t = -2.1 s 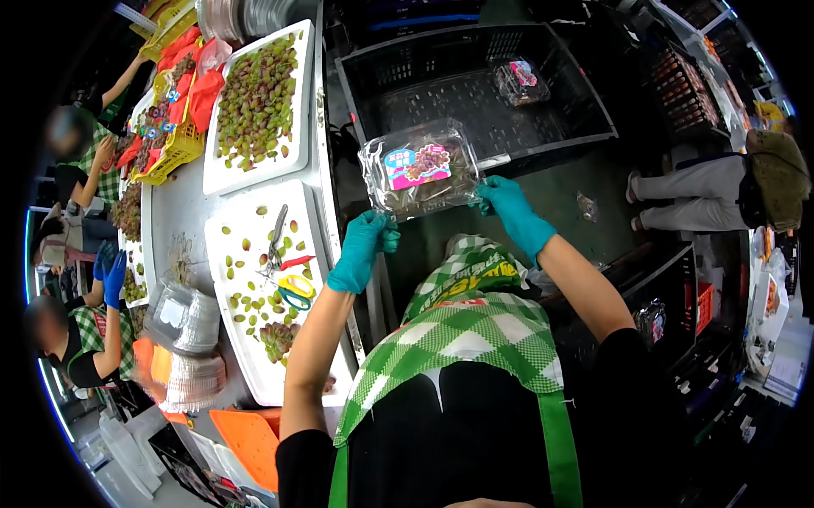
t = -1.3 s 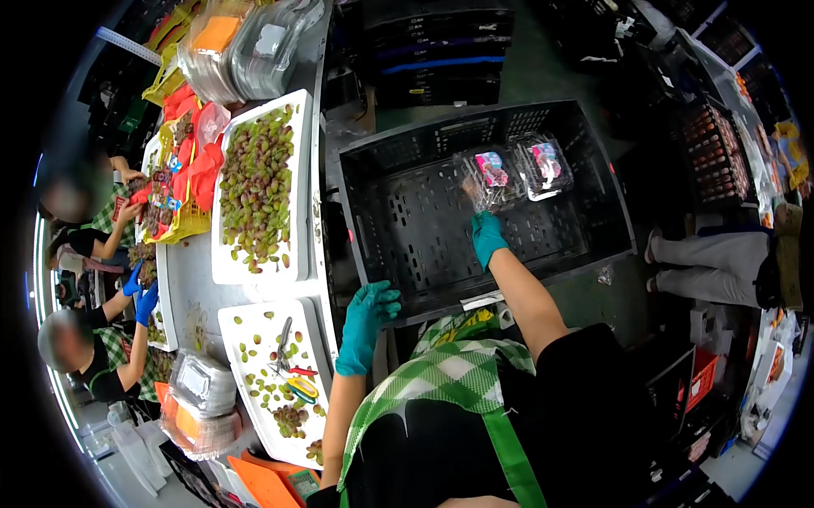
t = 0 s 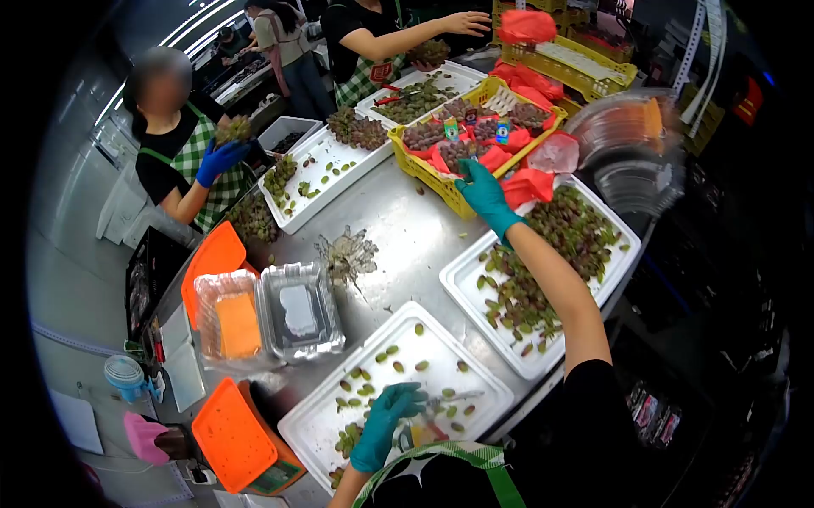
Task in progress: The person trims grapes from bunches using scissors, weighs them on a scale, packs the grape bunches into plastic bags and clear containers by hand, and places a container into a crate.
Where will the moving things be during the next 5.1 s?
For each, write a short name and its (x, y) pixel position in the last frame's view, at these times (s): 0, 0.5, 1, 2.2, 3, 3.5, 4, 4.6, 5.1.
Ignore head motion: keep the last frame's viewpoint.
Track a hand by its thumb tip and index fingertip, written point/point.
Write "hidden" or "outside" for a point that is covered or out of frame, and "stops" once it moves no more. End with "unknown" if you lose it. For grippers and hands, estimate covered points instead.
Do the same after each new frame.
large bunch of purple-green grapes: hidden hidden hidden (431, 364) (448, 391) (447, 385) (348, 444) (332, 464) (313, 483)
red wrapper bag with blue label: hidden hidden (425, 145) (387, 387) (443, 246) (514, 253) stops
red-handled pruning shears: (435, 405) (435, 405) (435, 405) (435, 405) (435, 405) (435, 405) (435, 405) (433, 400) (388, 462)
left hand: (408, 395)/(416, 388) (398, 349)/(404, 344) (399, 344)/(398, 334) (358, 377)/(361, 367) (428, 233)/(419, 205) (433, 330)/(420, 299) (320, 434)/(340, 413) (303, 451)/(319, 443) (301, 469)/(313, 470)
right hand: (456, 182)/(461, 162) (412, 139)/(394, 120) (421, 141)/(411, 123) (446, 341)/(444, 360) (466, 350)/(428, 346) (474, 346)/(440, 340) (363, 422)/(355, 402) (449, 433)/(444, 395) (389, 488)/(358, 456)

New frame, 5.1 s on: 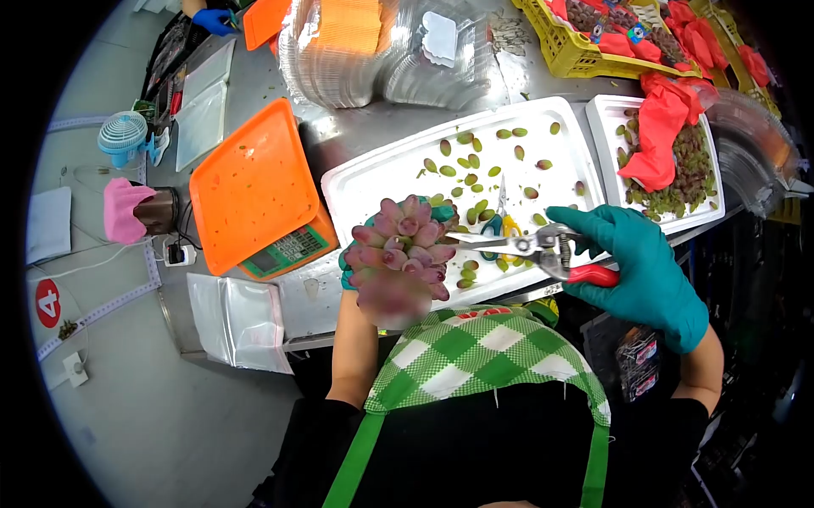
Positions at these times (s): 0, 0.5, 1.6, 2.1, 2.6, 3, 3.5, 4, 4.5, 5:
large bunch of purple-green grapes: (399, 257) (411, 261) (404, 207) (414, 227) (417, 222) (410, 226) (400, 228) (410, 228) (416, 236) (427, 240)
red-handled pruning shears: (547, 248) (513, 242) (539, 181) stops
yellow and green handled scissors: (501, 221) (501, 221) (501, 221) (501, 226) (497, 226) (508, 226) (506, 244) (509, 243) (546, 236) (510, 205)
left hand: (393, 225)/(406, 234) (419, 251)/(407, 238) (391, 201)/(402, 194) (399, 206)/(417, 200) (402, 208)/(424, 201) (396, 220)/(419, 212) (386, 231)/(413, 221) (385, 232)/(416, 220) (378, 220)/(418, 205) (385, 219)/(428, 208)
right hand: (570, 283)/(560, 214) (548, 270)/(531, 215) (538, 205)/(558, 167) (494, 248)/(514, 206) (493, 233)/(511, 212) (503, 228)/(512, 208) (525, 249)/(515, 238) (512, 253)/(523, 228) (556, 243)/(538, 202) (539, 216)/(532, 201)

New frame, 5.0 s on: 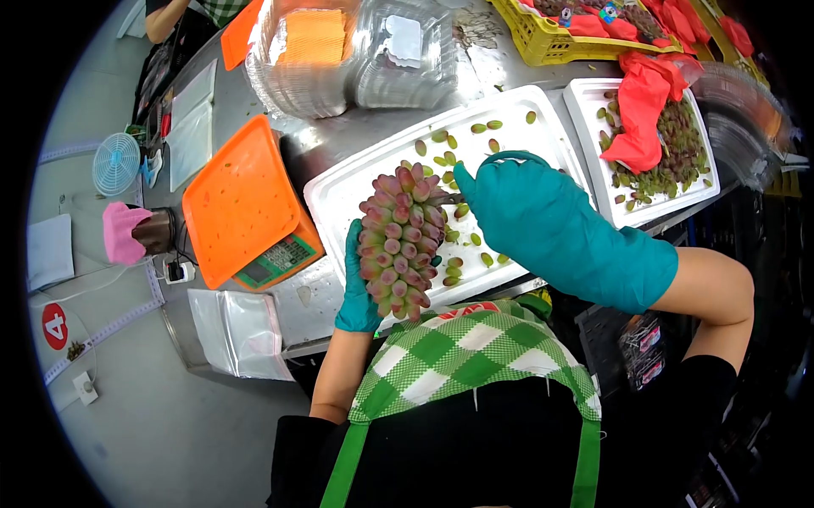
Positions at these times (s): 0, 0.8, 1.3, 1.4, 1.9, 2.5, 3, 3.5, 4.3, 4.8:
large bunch of purple-green grapes: (401, 240) (399, 243) (396, 240) (386, 238) (391, 215) (393, 223) (375, 230) (380, 233) (382, 245) (401, 230)
yellow and green handled scissors: (468, 197) (464, 198) (474, 193) (498, 203) (463, 200) (474, 181) (494, 181) (461, 229) (498, 221) (521, 198)
left hand: (357, 223)/(401, 208) (367, 220)/(404, 206) (374, 212)/(399, 192) (367, 216)/(389, 193) (355, 209)/(386, 182) (357, 203)/(392, 181) (341, 203)/(378, 173) (344, 209)/(379, 177) (352, 224)/(383, 186) (358, 231)/(393, 189)
right hand: (500, 205)/(491, 190) (511, 198)/(488, 172) (503, 194)/(483, 174) (517, 203)/(490, 172) (448, 220)/(450, 155) (463, 193)/(462, 152) (474, 204)/(475, 149) (450, 242)/(436, 187) (507, 232)/(473, 181) (496, 228)/(500, 164)

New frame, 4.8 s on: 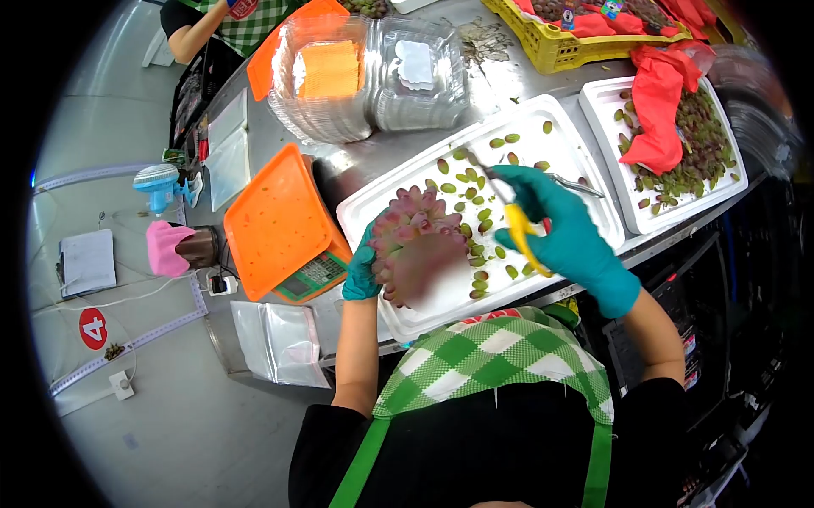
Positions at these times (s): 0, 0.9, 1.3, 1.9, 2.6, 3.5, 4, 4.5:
large bunch of purple-green grapes: (417, 246) (423, 263) (425, 262) (420, 261) (428, 262) (404, 250) (412, 256) (426, 255)
yellow and green handled scissors: (513, 212) (518, 218) (502, 236) (504, 238) (502, 243) (524, 212) (517, 244) (473, 233)
left hand: (376, 248)/(410, 209) (383, 248)/(409, 220) (384, 240)/(407, 222) (383, 240)/(417, 222) (383, 256)/(422, 225) (434, 229)/(418, 192) (427, 225)/(433, 197) (435, 235)/(435, 208)
right hand: (495, 242)/(498, 179) (538, 218)/(493, 190) (526, 222)/(476, 204) (531, 224)/(493, 209) (528, 228)/(532, 220) (514, 232)/(512, 186) (503, 263)/(498, 210) (456, 244)/(457, 203)

